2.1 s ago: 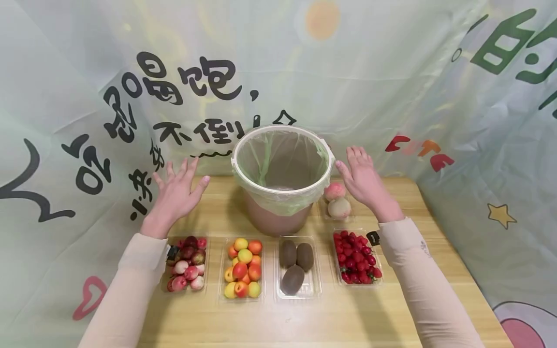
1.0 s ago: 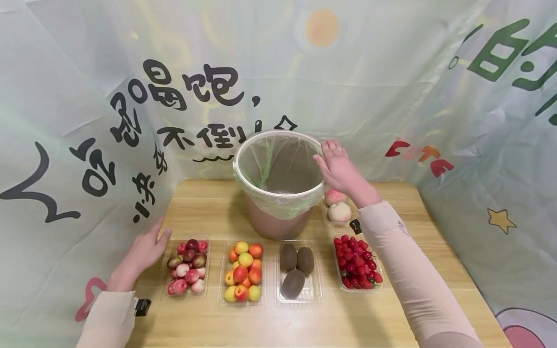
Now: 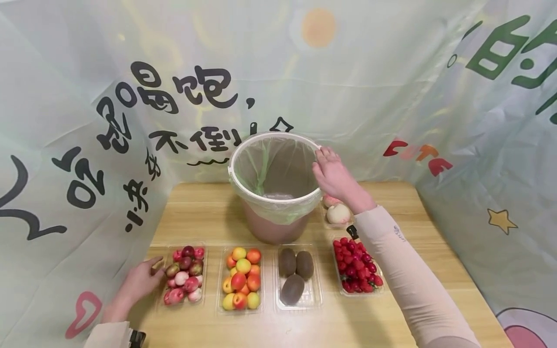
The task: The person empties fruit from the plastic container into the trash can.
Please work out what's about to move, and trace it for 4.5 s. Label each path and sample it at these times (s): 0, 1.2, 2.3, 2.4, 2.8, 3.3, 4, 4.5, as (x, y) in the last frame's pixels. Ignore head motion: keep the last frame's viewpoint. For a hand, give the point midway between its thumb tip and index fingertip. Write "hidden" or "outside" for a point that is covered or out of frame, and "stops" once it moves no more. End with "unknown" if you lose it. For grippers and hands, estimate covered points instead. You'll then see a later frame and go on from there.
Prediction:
clear plastic plum container: (184, 276) (181, 273) (189, 200) (190, 193) (198, 171) (220, 150) (252, 143) (261, 143)
left hand: (165, 264) (167, 268) (170, 195) (171, 188) (180, 166) (204, 146) (234, 139) (242, 137)

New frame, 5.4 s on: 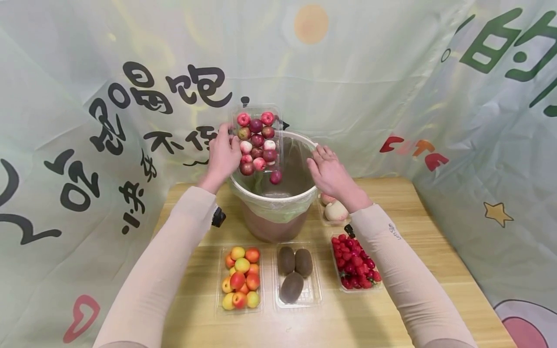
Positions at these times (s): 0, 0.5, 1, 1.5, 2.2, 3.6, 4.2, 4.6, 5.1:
clear plastic plum container: (258, 139) (257, 137) (257, 135) (256, 132) (256, 132) (256, 133) (254, 132) (237, 125) (214, 120)
left hand: (239, 131) (240, 129) (238, 129) (237, 127) (239, 126) (237, 126) (236, 126) (223, 119) (196, 118)

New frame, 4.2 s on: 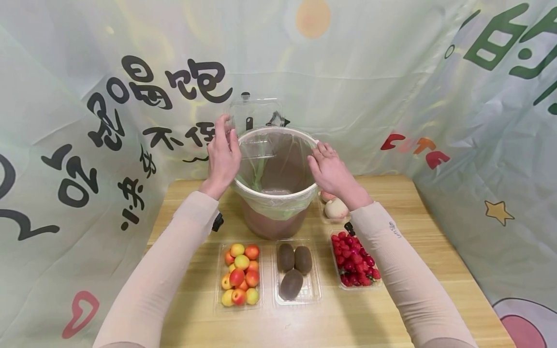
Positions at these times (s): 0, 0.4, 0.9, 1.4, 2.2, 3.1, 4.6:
clear plastic plum container: (255, 129) (237, 121) (214, 116) (188, 130) (180, 177) (185, 234) (183, 270)
left hand: (236, 122) (223, 115) (196, 114) (168, 128) (156, 172) (168, 230) (168, 258)

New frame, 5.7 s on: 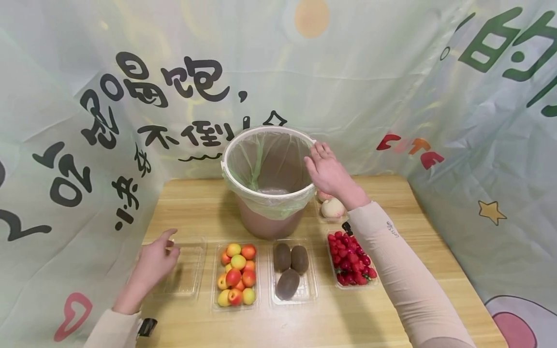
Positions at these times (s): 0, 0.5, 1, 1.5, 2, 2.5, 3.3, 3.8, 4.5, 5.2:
clear plastic apricot container: (236, 276) (236, 276) (236, 276) (236, 276) (236, 276) (235, 270) (203, 219) (200, 191) (227, 152) (250, 137)
left hand: (180, 240) (210, 248) (217, 255) (220, 259) (220, 263) (219, 262) (184, 211) (182, 181) (210, 146) (229, 132)

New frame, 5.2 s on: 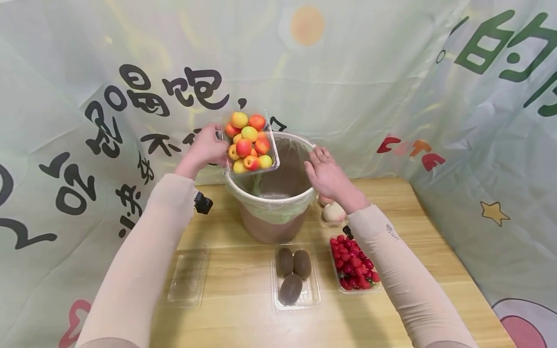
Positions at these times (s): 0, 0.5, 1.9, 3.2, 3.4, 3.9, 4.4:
clear plastic apricot container: (249, 143) (257, 146) (259, 142) stops
left hand: (229, 138) (237, 139) (243, 135) (240, 132) stops

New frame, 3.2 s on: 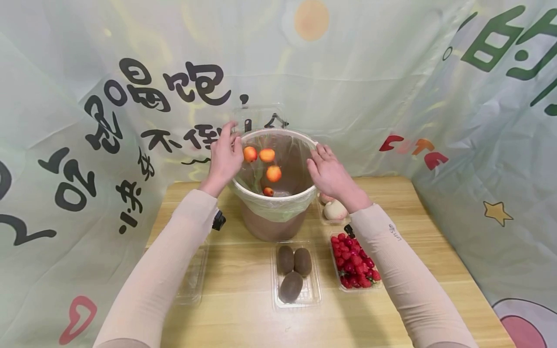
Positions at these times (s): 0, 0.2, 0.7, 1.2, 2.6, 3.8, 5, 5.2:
clear plastic apricot container: (260, 136) (260, 135) (261, 135) (262, 135) (238, 125) (220, 158) (225, 213) (225, 225)
left hand: (242, 129) (243, 128) (244, 127) (244, 125) (223, 123) (204, 148) (205, 199) (206, 211)

